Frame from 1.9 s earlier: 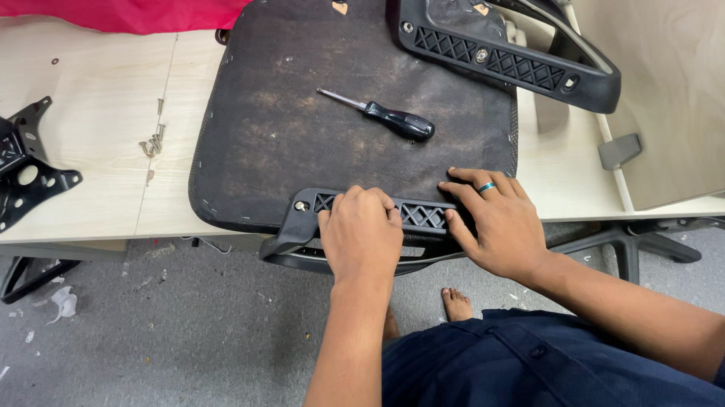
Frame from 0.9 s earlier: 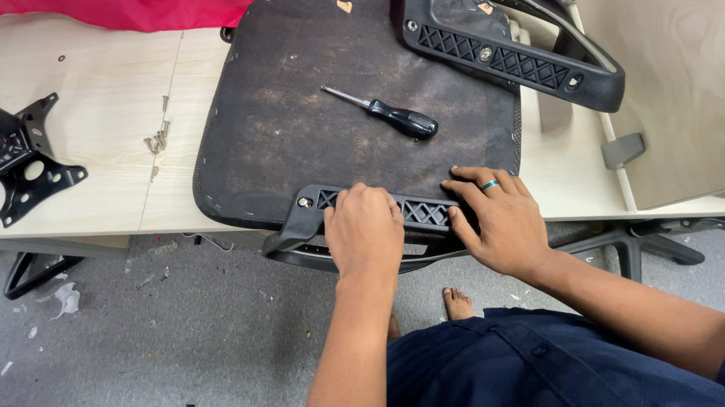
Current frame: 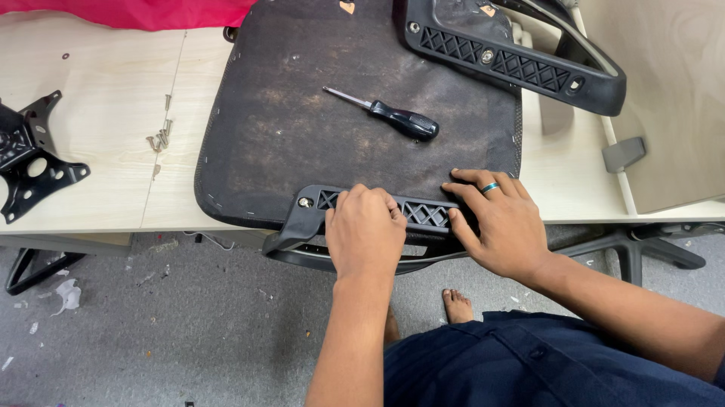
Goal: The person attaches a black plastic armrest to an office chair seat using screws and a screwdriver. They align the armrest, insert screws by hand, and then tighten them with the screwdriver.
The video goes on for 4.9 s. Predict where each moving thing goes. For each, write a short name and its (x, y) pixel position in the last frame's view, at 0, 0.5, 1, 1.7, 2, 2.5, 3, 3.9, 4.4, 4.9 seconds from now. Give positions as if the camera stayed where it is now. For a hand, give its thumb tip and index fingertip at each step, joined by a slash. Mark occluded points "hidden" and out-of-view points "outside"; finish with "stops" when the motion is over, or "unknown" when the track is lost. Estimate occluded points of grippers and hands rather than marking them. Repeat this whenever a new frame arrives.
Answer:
right hand: (452, 214)/(449, 187) (453, 213)/(449, 186) (454, 213)/(449, 187) (454, 213)/(449, 188) (455, 213)/(450, 188) (455, 214)/(449, 189) (454, 215)/(448, 190) (455, 212)/(449, 189) (456, 213)/(450, 189) (468, 203)/(461, 180)

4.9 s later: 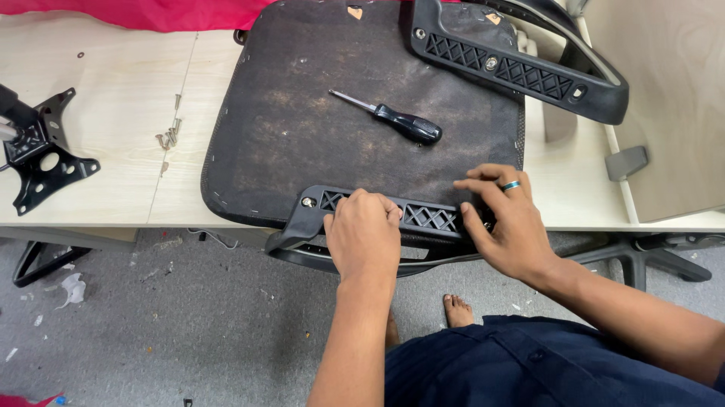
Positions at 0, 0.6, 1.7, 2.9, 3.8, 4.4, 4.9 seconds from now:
black-handled screwdriver: (397, 119) (397, 119) (418, 147) (434, 150) (458, 144) (446, 152) (412, 185)
left hand: (396, 210)/(392, 215) (394, 214)/(392, 212) (392, 211)/(391, 216) (393, 208)/(391, 209) (395, 221)/(394, 215) (380, 232)/(386, 215) (395, 236)/(389, 221)
right hand: (466, 209)/(459, 186) (451, 172)/(441, 127) (445, 190)/(453, 186) (465, 175)/(445, 151) (479, 115)/(477, 86) (439, 168)/(452, 79) (410, 203)/(406, 140)

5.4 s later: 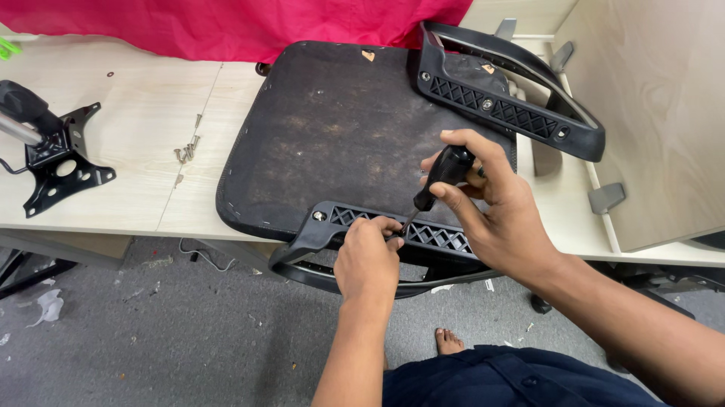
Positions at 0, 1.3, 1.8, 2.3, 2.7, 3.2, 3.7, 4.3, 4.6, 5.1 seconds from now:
black-handled screwdriver: (439, 181) (448, 177) (446, 180) (442, 183) (426, 183) (430, 189) (420, 189) (416, 196) (410, 195) (398, 201)
left hand: (397, 240)/(394, 231) (400, 235)/(396, 225) (399, 238)/(398, 229) (400, 235)/(399, 226) (405, 239)/(400, 234) (408, 230)/(401, 225) (408, 230)/(398, 222) (404, 227)/(396, 228) (403, 229)/(396, 223) (415, 236)/(402, 233)
right hand: (435, 193)/(444, 137) (444, 189)/(458, 137) (443, 193)/(455, 140) (441, 197)/(448, 143) (426, 198)/(420, 142) (416, 204)/(414, 159) (415, 204)/(409, 166) (422, 212)/(412, 169) (409, 204)/(403, 162) (394, 210)/(388, 174)

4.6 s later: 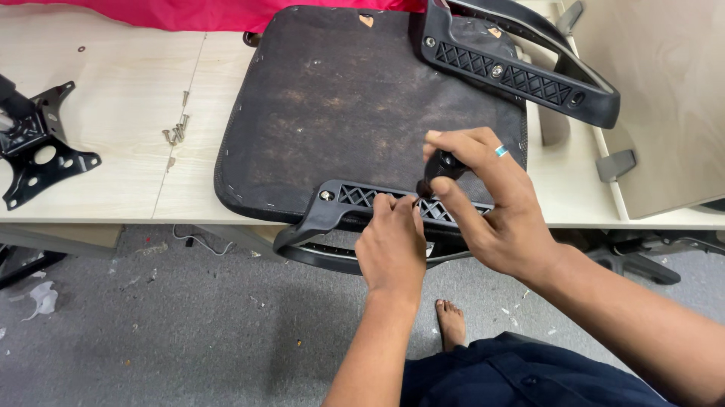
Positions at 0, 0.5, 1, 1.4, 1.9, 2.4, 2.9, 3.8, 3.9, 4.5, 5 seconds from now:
black-handled screwdriver: (437, 172) (422, 178) (419, 172) (422, 165) (426, 172) (437, 176) (436, 179) (443, 171) (443, 170) (441, 182) (456, 169)
left hand: (416, 208)/(407, 202) (428, 214)/(413, 212) (430, 206)/(419, 214) (427, 209)/(420, 206) (427, 207)/(420, 206) (426, 206)/(419, 200) (427, 206)/(415, 205) (431, 208)/(421, 213) (431, 206)/(423, 213) (430, 207)/(421, 212) (429, 208)/(421, 207)
right hand: (434, 181)/(430, 135) (416, 189)/(412, 149) (422, 185)/(410, 146) (408, 177)/(406, 133) (409, 184)/(407, 150) (424, 186)/(419, 148) (423, 192)/(421, 151) (433, 184)/(427, 143) (454, 182)/(438, 141) (429, 191)/(422, 160) (445, 171)/(445, 131)

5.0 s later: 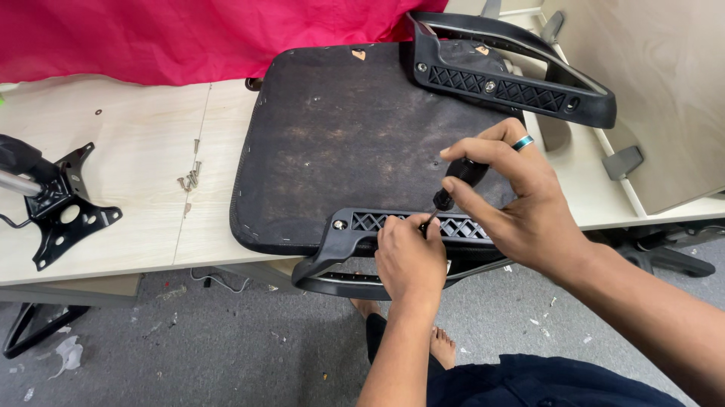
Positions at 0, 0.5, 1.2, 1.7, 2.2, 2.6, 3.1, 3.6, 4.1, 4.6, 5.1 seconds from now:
black-handled screwdriver: (455, 182) (447, 186) (432, 191) (430, 189) (434, 185) (437, 180) (448, 172) (438, 174) (425, 183) (419, 181) (455, 172)
right hand: (445, 185)/(440, 148) (450, 198)/(433, 161) (416, 203)/(405, 172) (414, 199)/(403, 171) (419, 198)/(406, 164) (435, 191)/(413, 154) (445, 183)/(424, 144) (436, 189)/(411, 148) (412, 203)/(390, 167) (411, 197)/(390, 168) (449, 182)/(445, 164)

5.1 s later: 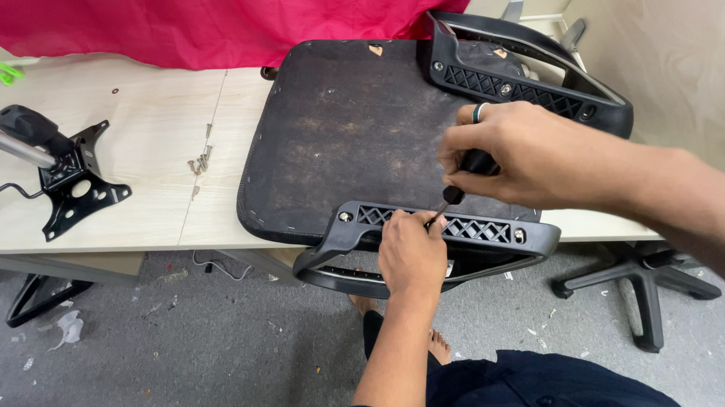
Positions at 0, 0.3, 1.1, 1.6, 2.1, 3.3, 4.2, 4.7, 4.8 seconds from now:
black-handled screwdriver: (466, 175) (466, 204) (442, 217) (453, 209) (444, 217) (453, 214) (448, 220) (455, 213) (455, 210)
right hand: (459, 185)/(456, 166) (486, 219)/(458, 198) (487, 210)/(495, 206) (481, 200)/(493, 199) (483, 204)/(476, 199) (479, 213)/(483, 198) (487, 211)/(484, 206) (478, 202)/(486, 198) (467, 213)/(483, 199)

